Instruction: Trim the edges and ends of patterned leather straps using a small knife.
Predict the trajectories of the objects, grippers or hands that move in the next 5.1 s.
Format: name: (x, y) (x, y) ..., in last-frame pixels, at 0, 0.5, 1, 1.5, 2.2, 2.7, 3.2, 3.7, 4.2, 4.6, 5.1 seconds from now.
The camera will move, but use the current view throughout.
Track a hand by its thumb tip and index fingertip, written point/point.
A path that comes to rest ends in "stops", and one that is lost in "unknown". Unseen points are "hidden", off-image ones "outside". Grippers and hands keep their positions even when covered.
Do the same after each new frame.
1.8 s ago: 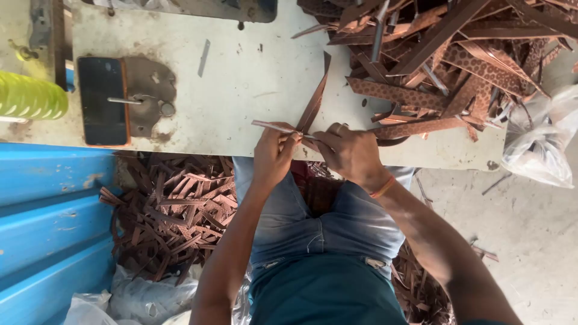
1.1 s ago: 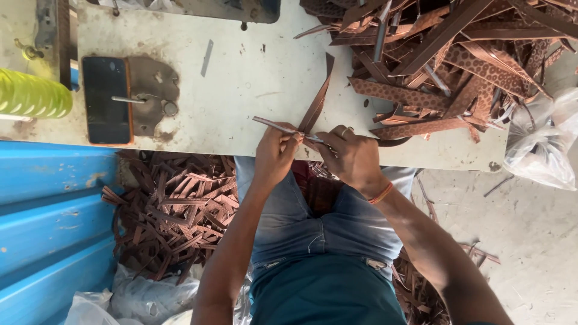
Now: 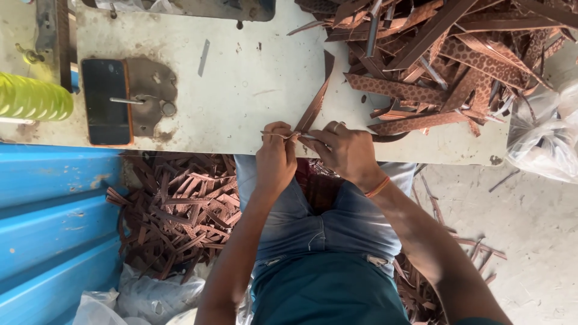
small snip knife with dark green handle: (312, 138) (312, 137) (311, 136) (311, 137) (322, 143) (311, 139) (309, 141) (307, 142) (321, 151) (283, 173) (397, 151)
brown leather sandal strap: (301, 130) (300, 130) (299, 130) (299, 131) (301, 132) (299, 131) (296, 133) (297, 133) (298, 136) (287, 147) hidden
left hand: (293, 137)/(290, 137) (288, 134)/(285, 130) (286, 131)/(286, 129) (286, 132)/(286, 130) (279, 132)/(279, 127) (284, 132)/(284, 131) (279, 131)/(283, 131) (282, 131)/(285, 132) (269, 130)/(273, 124) (285, 187)/(290, 185) (303, 167)/(308, 167)
right hand: (315, 141)/(313, 133) (313, 139)/(314, 132) (312, 142)/(314, 133) (307, 141)/(311, 134) (310, 148)/(321, 138) (309, 145)/(310, 132) (305, 148)/(309, 137) (304, 145)/(304, 138) (306, 152)/(318, 132) (281, 182)/(278, 161) (396, 145)/(399, 133)

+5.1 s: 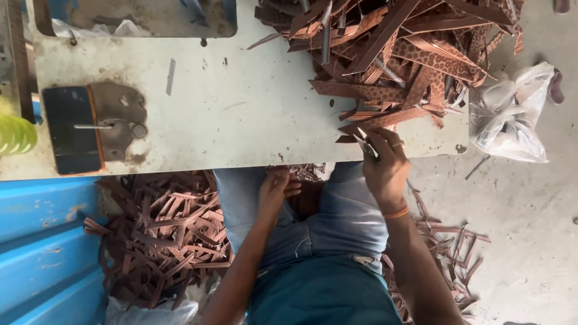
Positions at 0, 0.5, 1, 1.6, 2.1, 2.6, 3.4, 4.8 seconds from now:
small snip knife with dark green handle: (368, 147) (331, 181) (355, 169) (331, 173) (307, 163) (314, 141) (296, 153) (291, 143)
curved brown leather sandal strap: (352, 137) (336, 147) (283, 156) (259, 180) (276, 143) (289, 138) (260, 136) (272, 138)
left hand: (285, 173)/(290, 172) (330, 180)/(312, 149) (243, 142)/(250, 142) (245, 149)/(250, 152) (278, 121)/(263, 90) (296, 158)/(293, 147) (264, 140)/(261, 136) (271, 141)/(270, 140)
right hand: (366, 142)/(367, 130) (328, 179)/(319, 166) (341, 163)/(338, 150) (318, 168)/(316, 153) (301, 164)/(304, 152) (301, 142)/(300, 141) (289, 157)/(290, 138) (297, 150)/(291, 138)

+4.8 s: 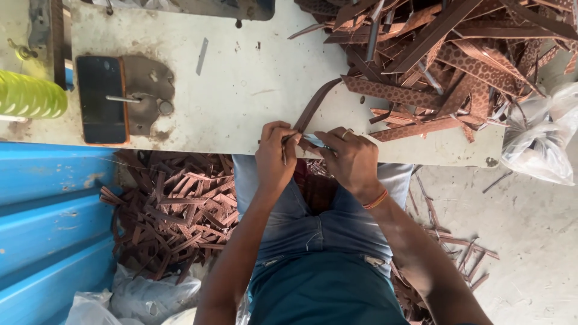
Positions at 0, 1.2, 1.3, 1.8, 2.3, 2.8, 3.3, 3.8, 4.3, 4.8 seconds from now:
right hand: (321, 148)/(317, 135) (316, 147)/(322, 130) (316, 145)/(319, 133) (316, 144)/(314, 133) (314, 140)/(312, 130) (316, 134)/(312, 129) (315, 139)/(316, 131) (308, 139)/(314, 133) (310, 144)/(312, 135) (310, 147)/(313, 135)

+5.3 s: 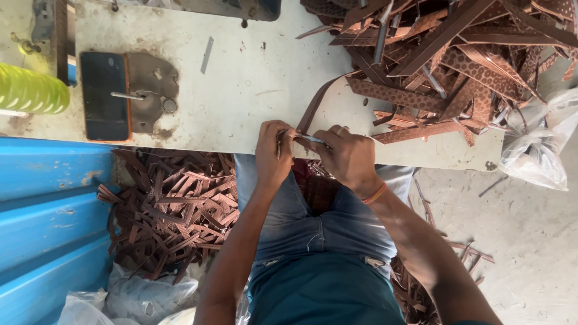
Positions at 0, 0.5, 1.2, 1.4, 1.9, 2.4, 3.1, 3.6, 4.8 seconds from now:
left hand: (290, 132)/(292, 132) (293, 134)/(292, 134) (290, 130)/(292, 132) (294, 137)/(292, 133) (287, 132)/(284, 136) (289, 136)/(285, 141) (286, 136)/(280, 141) (280, 135)/(277, 140) (278, 134)/(276, 141)

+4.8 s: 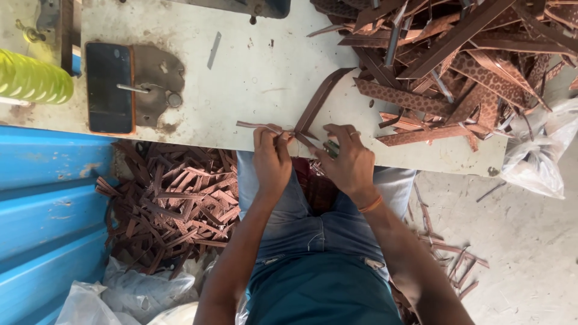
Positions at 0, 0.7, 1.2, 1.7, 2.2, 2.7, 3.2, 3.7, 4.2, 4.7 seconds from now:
small snip knife with dark green handle: (328, 147) (340, 176) (270, 213) (490, 146) (524, 187) (362, 226) (354, 187) (334, 148) (332, 132) (336, 146)
curved brown leather sandal strap: (300, 131) (310, 154) (204, 221) hidden hidden hidden hidden hidden hidden hidden
patterned brown leather sandal strap: (422, 135) (422, 135) (422, 135) (418, 131) (499, 158) (319, 176) (286, 151) (289, 129) (288, 133) (298, 130)
left hand: (284, 133)/(281, 139) (274, 126)/(273, 125) (321, 163)/(317, 159) (328, 171)/(323, 167) (330, 172)/(324, 168) (312, 173)/(326, 183) (293, 143)/(287, 123) (284, 135)/(285, 125) (297, 143)/(287, 133) (300, 134)/(297, 129)
right hand: (313, 147)/(327, 130) (326, 180)/(335, 164) (272, 218)/(257, 199) (466, 141)/(464, 147) (491, 183)/(489, 186) (364, 223)/(367, 205) (341, 183)/(340, 172) (334, 154)/(331, 134) (316, 135)/(322, 131) (321, 147)/(329, 129)

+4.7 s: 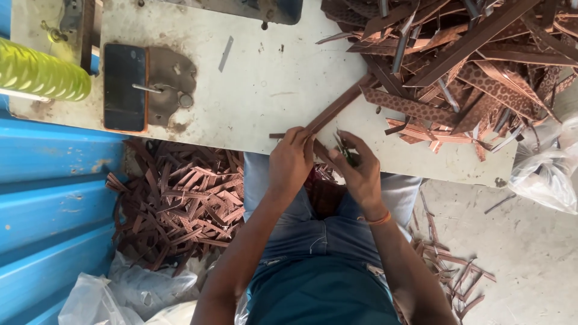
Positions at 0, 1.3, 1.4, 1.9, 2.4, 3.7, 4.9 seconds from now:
small snip knife with dark green handle: (347, 153) (326, 139) (326, 139) (331, 140) (332, 139) (322, 138) (326, 137)
left hand: (312, 139)/(308, 134) (317, 134)/(313, 134) (311, 133)/(311, 134) (310, 134)/(309, 135) (309, 134)/(311, 134) (300, 127)/(303, 133) (304, 130)/(306, 134)
right hand: (333, 153)/(341, 135) (326, 142)/(328, 139) (328, 142)/(330, 140) (331, 143)/(334, 134) (333, 144)/(333, 133) (326, 143)/(325, 137) (324, 140)/(325, 130)

